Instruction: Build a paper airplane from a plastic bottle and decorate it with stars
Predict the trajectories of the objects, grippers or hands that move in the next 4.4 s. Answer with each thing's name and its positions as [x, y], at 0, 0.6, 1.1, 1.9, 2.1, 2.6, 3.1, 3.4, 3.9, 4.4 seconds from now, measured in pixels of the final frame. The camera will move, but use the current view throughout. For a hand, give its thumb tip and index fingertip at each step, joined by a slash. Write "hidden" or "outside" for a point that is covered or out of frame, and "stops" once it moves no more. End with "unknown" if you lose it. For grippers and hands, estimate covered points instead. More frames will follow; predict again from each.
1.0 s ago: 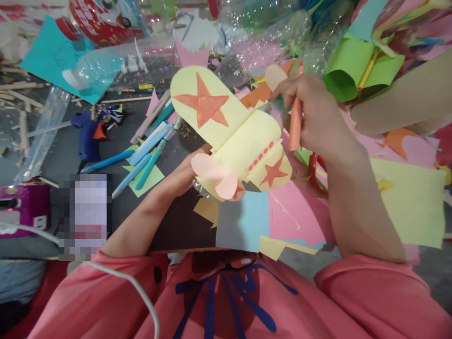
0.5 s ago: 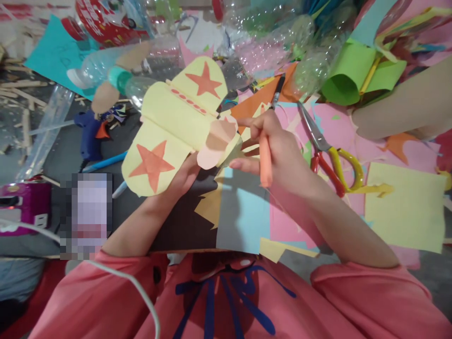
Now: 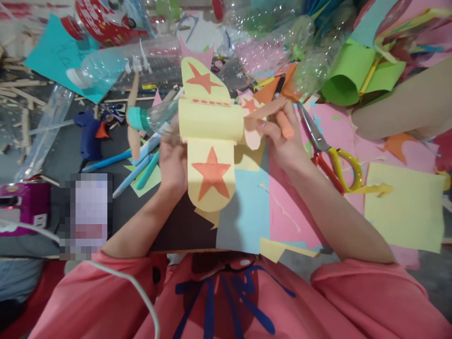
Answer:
plastic bottle airplane with yellow star-decorated wings: [205, 122] [204, 133] stops
orange marker: [282, 121] [279, 131] [270, 137] [264, 137] [288, 131] [285, 155] [280, 158] [277, 161] [278, 160] [283, 159]
left hand: [182, 134]/[175, 126] [191, 184]/[198, 153] [207, 172]/[221, 157] [231, 183]/[227, 166] [230, 179]/[228, 163] [228, 179]/[235, 156] stops
right hand: [255, 119]/[269, 119] [249, 133]/[263, 126] [240, 145]/[255, 131] [235, 135]/[250, 130] [266, 119]/[271, 123] [258, 144]/[256, 142] [248, 149]/[250, 159] [244, 152]/[246, 161] [246, 151]/[249, 162] [251, 147]/[256, 160]

